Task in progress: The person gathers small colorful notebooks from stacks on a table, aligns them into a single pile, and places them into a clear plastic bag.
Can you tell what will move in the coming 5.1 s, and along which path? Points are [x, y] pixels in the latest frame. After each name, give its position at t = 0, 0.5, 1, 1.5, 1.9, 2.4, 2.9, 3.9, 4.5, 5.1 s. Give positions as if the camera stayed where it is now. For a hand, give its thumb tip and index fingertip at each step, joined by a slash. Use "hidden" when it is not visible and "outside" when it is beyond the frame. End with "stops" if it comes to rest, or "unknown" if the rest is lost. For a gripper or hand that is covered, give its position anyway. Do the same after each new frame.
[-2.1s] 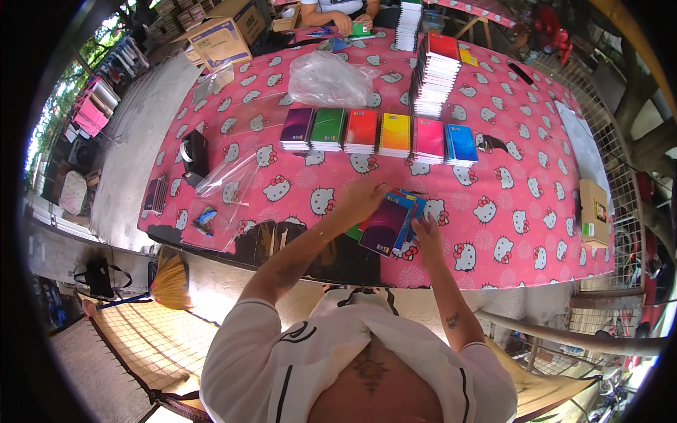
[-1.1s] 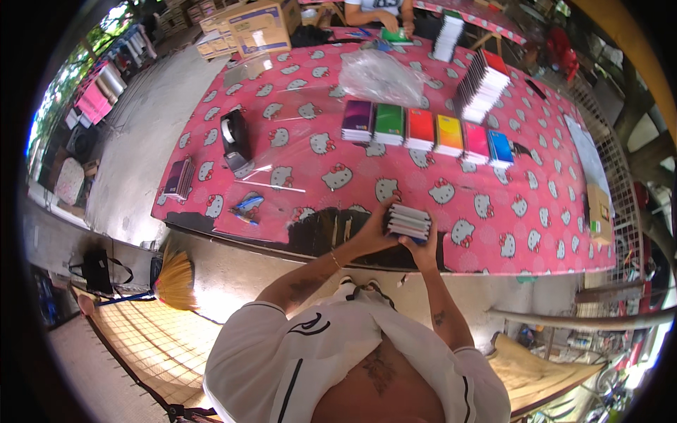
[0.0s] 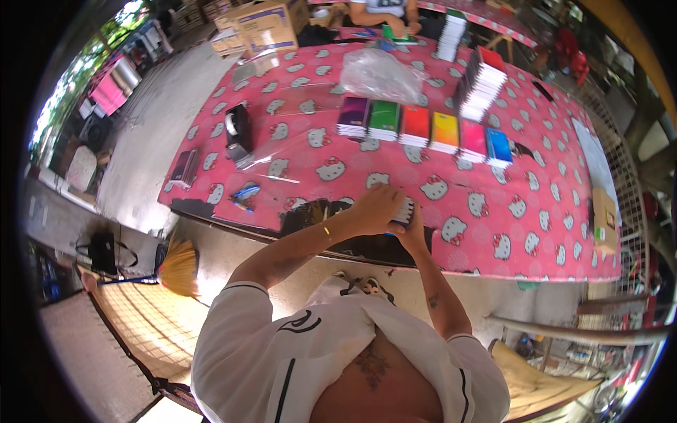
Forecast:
bundle of small colorful spiral notebooks: [401, 214] [248, 201] [278, 183] [313, 193] [330, 190] [327, 189] [325, 188] [327, 189] [335, 186] [327, 186]
clear plastic wrapping sheet: [271, 171] [296, 179] [318, 186] [332, 194] [337, 192] [333, 190] [323, 200] [332, 179] [327, 184] [329, 176]
left hand: [401, 235]/[402, 191] [235, 192]/[237, 199] [267, 171]/[271, 180] [304, 179]/[308, 190] [323, 174]/[318, 185] [315, 173]/[306, 181] [295, 211]/[294, 207] [344, 159]/[345, 151] [327, 174]/[331, 171] [342, 159]/[344, 155]
right hand: [385, 223]/[402, 199] [294, 198]/[294, 172] [312, 239]/[323, 215] [347, 216]/[358, 187] [351, 225]/[364, 177] [346, 194]/[349, 193] [341, 228]/[347, 219] [309, 214]/[314, 195] stops

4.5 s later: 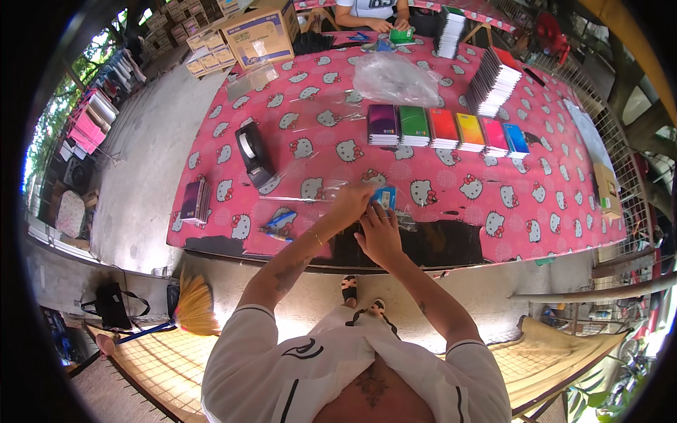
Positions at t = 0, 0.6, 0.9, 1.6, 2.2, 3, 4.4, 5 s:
left hand: [374, 189]/[377, 185] [379, 170]/[379, 166] [373, 201]/[374, 197] [373, 201]/[376, 196] [339, 187]/[337, 184] [378, 200]/[383, 188] [325, 199]/[317, 185] [254, 184]/[254, 186]
right hand: [360, 235]/[361, 211] [361, 233]/[362, 209] [359, 230]/[362, 209] [434, 192]/[440, 183] [384, 204]/[381, 196] [389, 199]/[388, 193] [386, 223]/[390, 206] [383, 223]/[387, 209]

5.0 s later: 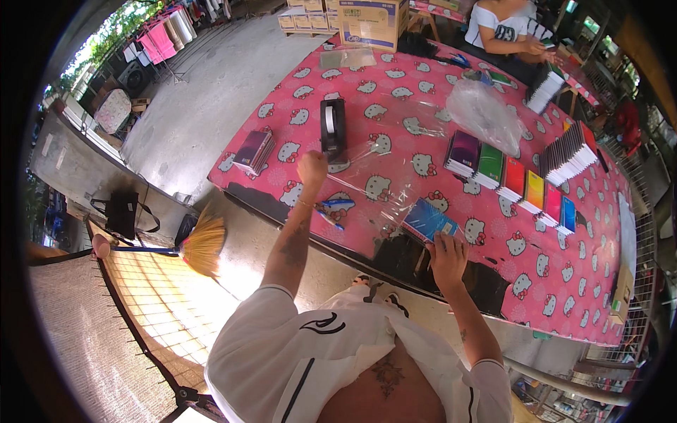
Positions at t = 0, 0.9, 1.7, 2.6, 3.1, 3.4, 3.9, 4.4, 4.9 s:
bundle of small colorful spiral notebooks: [429, 223] [431, 222] [436, 211] [440, 211] [429, 213] stops
clear plastic wrapping sheet: [421, 219] [427, 219] [435, 208] [441, 207] [432, 207] stops
left hand: [321, 158]/[320, 160] [435, 249]/[439, 239] [329, 143]/[327, 141] [427, 190]/[434, 188] [443, 192]/[445, 161] [427, 214]/[437, 192] [438, 204]/[436, 199] [392, 151]/[380, 135] [328, 144]/[325, 143]
right hand: [431, 245]/[439, 234] [444, 214]/[438, 211] [432, 219]/[439, 199] [453, 227]/[466, 205] [437, 221]/[444, 203] [441, 223]/[444, 197] [442, 214]/[451, 198] [444, 207]/[452, 197] [446, 208]/[451, 198]

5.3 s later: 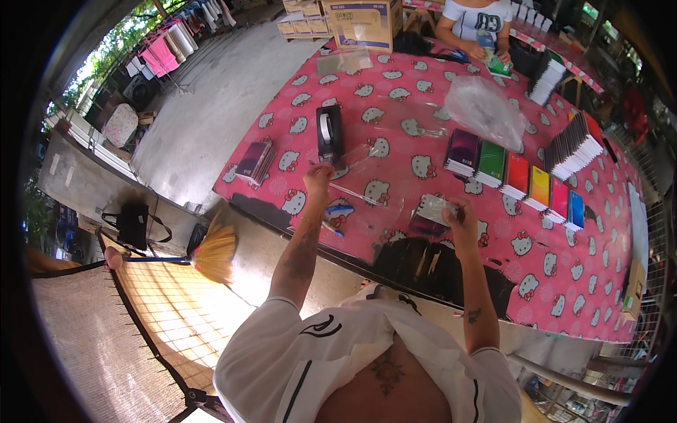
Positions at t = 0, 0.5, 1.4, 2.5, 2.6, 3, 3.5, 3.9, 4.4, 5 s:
bundle of small colorful spiral notebooks: [432, 216] [436, 217] [450, 217] [436, 227] [442, 224] stops
clear plastic wrapping sheet: [433, 210] [438, 213] [453, 212] [436, 220] [443, 218] [445, 219] [443, 221] [442, 213] [444, 218] [448, 220]
left hand: [327, 162]/[327, 160] [445, 203]/[446, 194] [441, 228]/[437, 195] [318, 163]/[317, 162] [354, 171]/[355, 167] [424, 209]/[432, 207] [445, 213]/[456, 206] [432, 200]/[432, 184] [432, 225]/[443, 210] [456, 207]/[454, 194]
right hand: [446, 210]/[450, 200] [447, 212]/[455, 199] [450, 231]/[437, 220] [427, 222]/[434, 210] [430, 224]/[438, 210] [437, 227]/[451, 206] [433, 249]/[435, 223] [449, 202]/[451, 191] [445, 230]/[446, 212] [446, 221]/[453, 200]

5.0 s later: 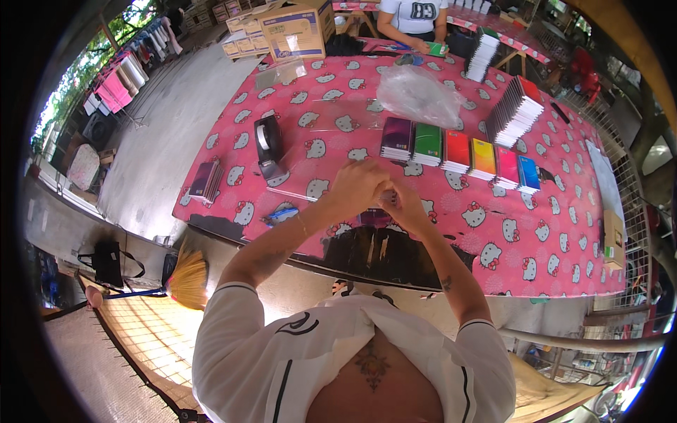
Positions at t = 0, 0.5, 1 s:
left hand: [385, 187]/[381, 176] [363, 211]/[368, 194] [374, 196]/[372, 185]
right hand: [381, 203]/[384, 183] [373, 209]/[374, 202] [384, 196]/[392, 177]

